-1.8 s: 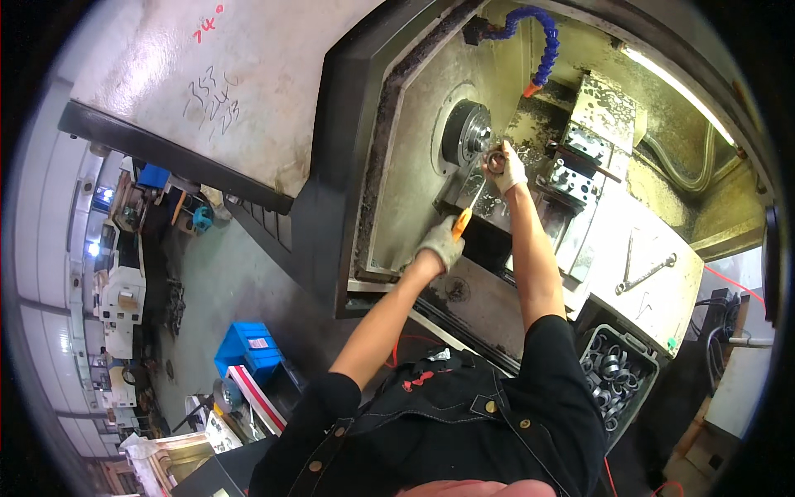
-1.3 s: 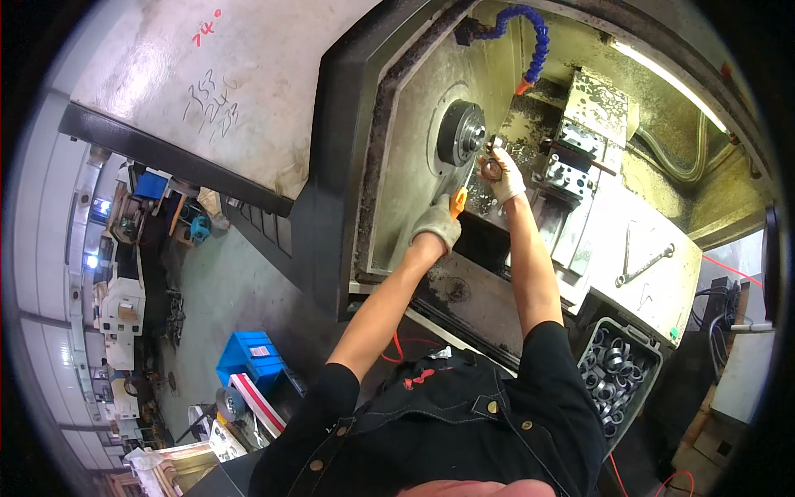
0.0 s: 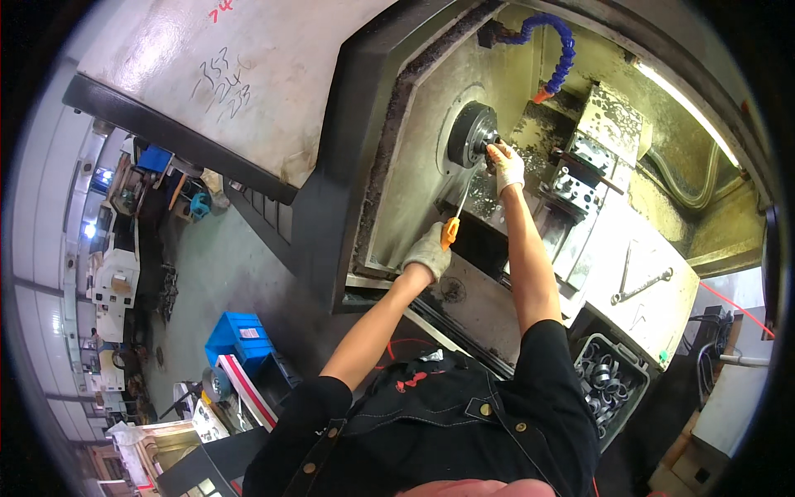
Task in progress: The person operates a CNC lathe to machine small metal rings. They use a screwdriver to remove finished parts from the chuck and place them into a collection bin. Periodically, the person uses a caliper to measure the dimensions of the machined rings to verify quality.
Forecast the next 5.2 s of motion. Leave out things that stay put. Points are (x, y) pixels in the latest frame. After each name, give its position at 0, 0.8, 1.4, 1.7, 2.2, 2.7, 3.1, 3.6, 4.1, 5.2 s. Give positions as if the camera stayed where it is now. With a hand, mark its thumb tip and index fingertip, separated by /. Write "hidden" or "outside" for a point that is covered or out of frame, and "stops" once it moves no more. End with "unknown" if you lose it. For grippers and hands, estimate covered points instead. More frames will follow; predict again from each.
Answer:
orange air blow gun with metal nozzle: (451, 230) (438, 270) (412, 314) (436, 298) (406, 305) (447, 263) (464, 194) (460, 202) (416, 298) (256, 248)
left hand: (447, 247)/(443, 231) (438, 286)/(431, 263) (416, 325)/(409, 300) (437, 308)/(435, 282) (414, 312)/(405, 284) (445, 280)/(439, 255) (456, 212)/(452, 199) (453, 218)/(449, 202) (422, 307)/(415, 279) (254, 251)/(251, 223)
right hand: (489, 145)/(490, 142) (493, 148)/(502, 138) (491, 148)/(499, 137) (491, 149)/(500, 130) (492, 139)/(492, 140) (498, 147)/(501, 144) (496, 143)/(496, 144) (489, 143)/(492, 140) (485, 147)/(492, 140) (502, 136)/(499, 143)

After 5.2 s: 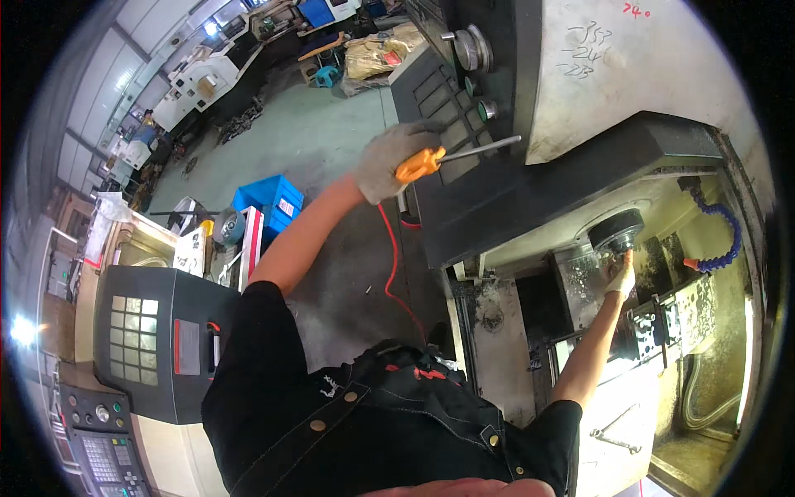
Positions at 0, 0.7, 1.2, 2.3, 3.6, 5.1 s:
orange air blow gun with metal nozzle: (422, 163) (426, 141) (448, 142) (359, 284) (263, 307) (228, 369)
small metal ring: hidden (612, 268) (618, 273) (469, 379) (276, 235) hidden
dark sliding lathe door with grid window: (478, 186) (478, 186) (478, 186) (467, 216) hidden hidden
dark sliding lathe door with grid window: (152, 342) (152, 342) (152, 342) (152, 342) (152, 342) (138, 387)
left hand: (416, 163)/(438, 140) (427, 151)/(448, 123) (446, 167)/(459, 137) (360, 291)/(361, 275) (267, 311)/(259, 305) (231, 367)/(218, 364)
right hand: (629, 249)/(621, 250) (618, 249)/(621, 248) (626, 256)/(626, 253) (473, 362)/(480, 361) (279, 220)/(279, 232) (191, 341)/(194, 351)

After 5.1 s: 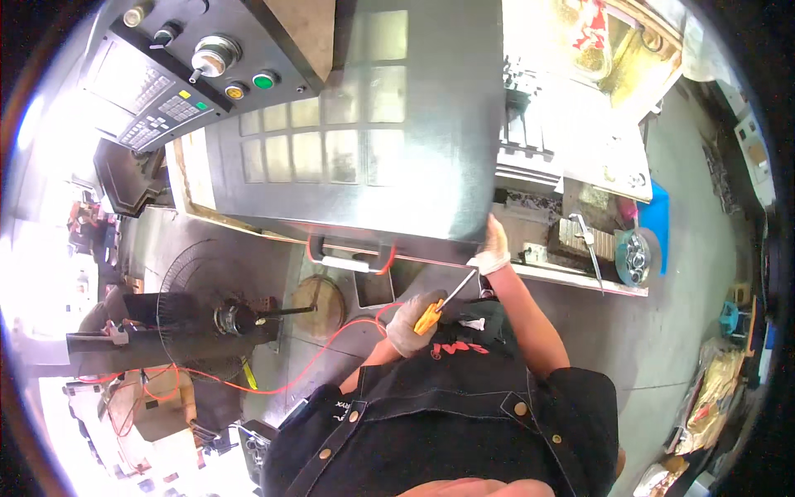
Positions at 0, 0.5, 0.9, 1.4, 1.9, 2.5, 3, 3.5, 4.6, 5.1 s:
orange air blow gun with metal nozzle: (430, 317) (464, 174) (465, 94) (458, 104) (436, 157) (427, 130) (431, 132) (447, 184) (276, 158) (271, 170)
small metal ring: hidden hidden (513, 206) (523, 196) (476, 81) (462, 79) (450, 78) (447, 76) (433, 76) (434, 77)
small metal ring: hidden (438, 74) (438, 74) (438, 74) (438, 74) (452, 93) (457, 90) (448, 89) hidden hidden
dark sliding lathe door with grid window: (360, 143) (305, 156) stops
left hand: (433, 317)/(440, 294) (467, 186)/(459, 167) (466, 103)/(460, 102) (461, 116)/(453, 114) (438, 172)/(432, 159) (430, 145)/(422, 137) (432, 146)/(425, 137) (461, 199)/(453, 181) (272, 160)/(272, 139) (266, 162)/(270, 137)
right hand: (491, 214)/(473, 206) (472, 208)/(466, 210) (509, 218)/(505, 226) (522, 209)/(513, 214) (455, 82)/(451, 86) (448, 85)/(444, 93) (447, 84)/(444, 87) (437, 83)/(439, 83) (434, 80)/(439, 73) (432, 87)/(438, 78)

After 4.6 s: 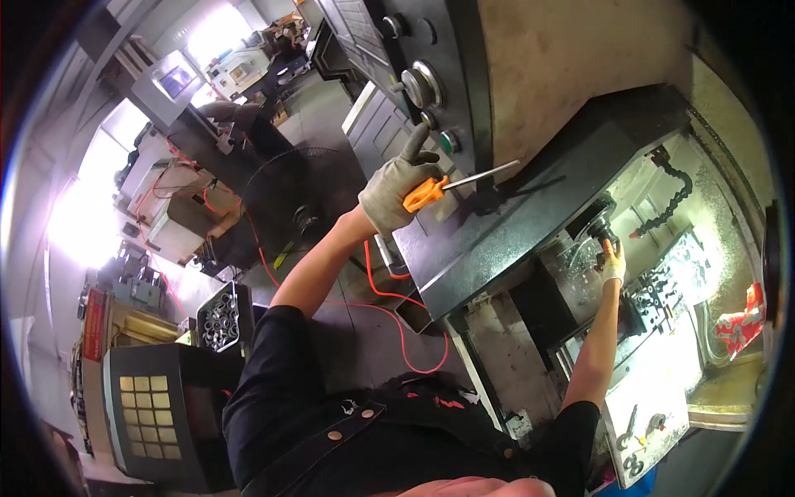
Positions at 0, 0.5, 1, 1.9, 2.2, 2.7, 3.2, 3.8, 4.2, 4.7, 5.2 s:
orange air blow gun with metal nozzle: (425, 194) (417, 197) (459, 209) (408, 327) (422, 395) (473, 427) (471, 410) (469, 430) (431, 360) (444, 466) outside
small metal ring: hidden hidden (541, 288) (460, 369) (486, 434) outside outside outside outside outside outside
dark sliding lathe door with grid window: (429, 199) (429, 199) (429, 199) (469, 230) (532, 305) (587, 408) (571, 353) (572, 373) (541, 334) (552, 381) (552, 381)
left hand: (421, 192)/(436, 178) (416, 188)/(436, 174) (459, 207)/(476, 193) (420, 334)/(429, 318) (427, 394)/(447, 383) (471, 419)/(492, 419) (471, 407)/(486, 397) (465, 420)/(484, 418) (442, 363)/(446, 347) (444, 464)/(461, 454) outside/(465, 490)
right hand: (606, 238)/(616, 235) (599, 242)/(612, 238) (555, 284)/(555, 275) (456, 346)/(468, 334) (476, 397)/(486, 389) (522, 483)/(529, 466) outside outside/(521, 495) (512, 493)/(504, 482) outside/(529, 490) outside

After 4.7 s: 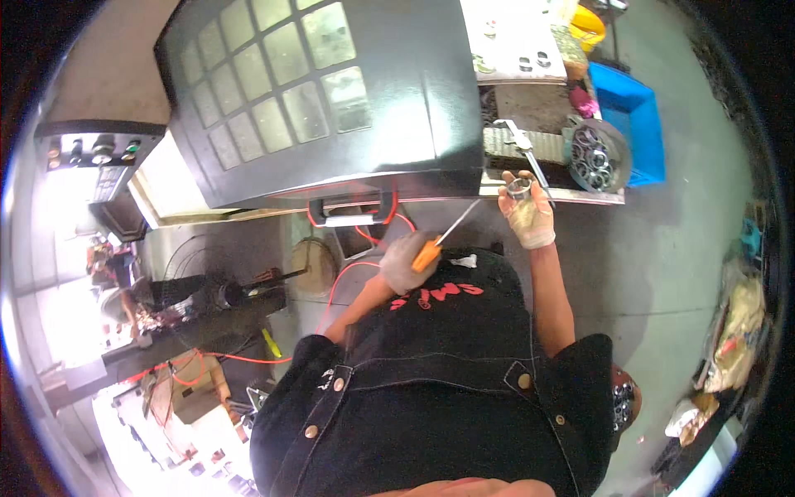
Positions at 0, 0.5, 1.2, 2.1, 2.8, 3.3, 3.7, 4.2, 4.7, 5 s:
orange air blow gun with metal nozzle: (427, 255) (506, 251) (467, 249) (342, 225) stops
small metal ring: (518, 189) (570, 224) (546, 203) (446, 239) (451, 260) (482, 228) (477, 213) (388, 259) (343, 269) (347, 265)
steel dial caliper: (525, 148) (525, 148) (525, 148) (525, 148) (520, 144) (553, 166) (541, 189) (432, 198) (390, 206) (395, 201)
left hand: (437, 257)/(433, 234) (497, 264)/(493, 250) (466, 263)/(462, 245) (390, 261)/(383, 250) (427, 244)/(461, 250) (468, 216)/(492, 216) (439, 200)/(487, 195) (377, 286)/(377, 223) (335, 299)/(341, 240) (339, 295)/(345, 236)
right hand: (537, 182)/(523, 175) (588, 220)/(571, 205) (540, 214)/(540, 187) (442, 255)/(441, 224) (523, 174)/(538, 165) (562, 193)/(559, 187) (546, 224)/(547, 209) (454, 230)/(466, 213) (421, 235)/(417, 211) (425, 229)/(424, 205)

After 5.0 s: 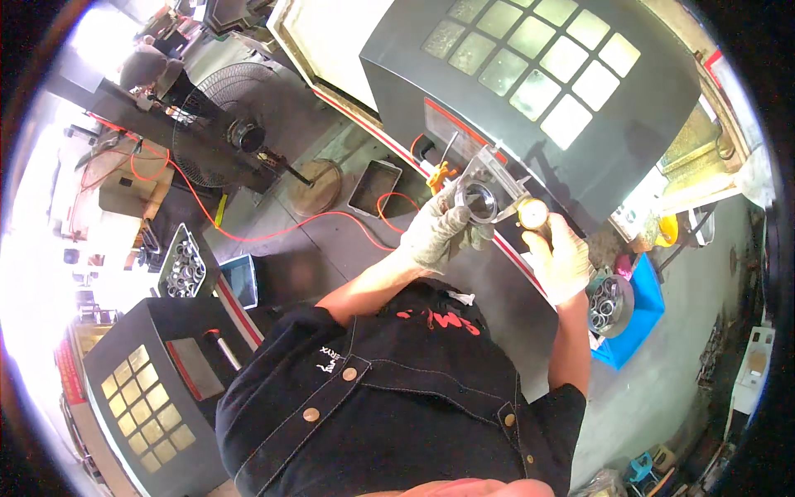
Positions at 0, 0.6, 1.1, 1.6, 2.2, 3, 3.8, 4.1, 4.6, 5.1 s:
small metal ring: (477, 201) (490, 212) (497, 216) (495, 225) (493, 223) (491, 226) (439, 199) (428, 211) (428, 218) (384, 219)
steel dial caliper: (523, 200) (530, 206) (536, 211) (535, 218) (534, 215) (534, 215) (481, 183) (473, 187) (471, 192) (440, 173)
left hand: (463, 212)/(484, 184) (476, 226)/(498, 196) (481, 234)/(505, 199) (486, 245)/(507, 202) (482, 238)/(502, 204) (477, 238)/(503, 214) (417, 207)/(445, 181) (402, 221)/(435, 191) (405, 236)/(436, 198) (371, 238)/(391, 185)
right hand: (528, 235)/(540, 221) (533, 242)/(547, 234) (537, 246)/(553, 240) (530, 247)/(546, 243) (531, 246)/(547, 241) (532, 247)/(552, 246) (502, 216)/(533, 207) (497, 220)/(527, 206) (496, 224)/(527, 209) (445, 203)/(470, 184)

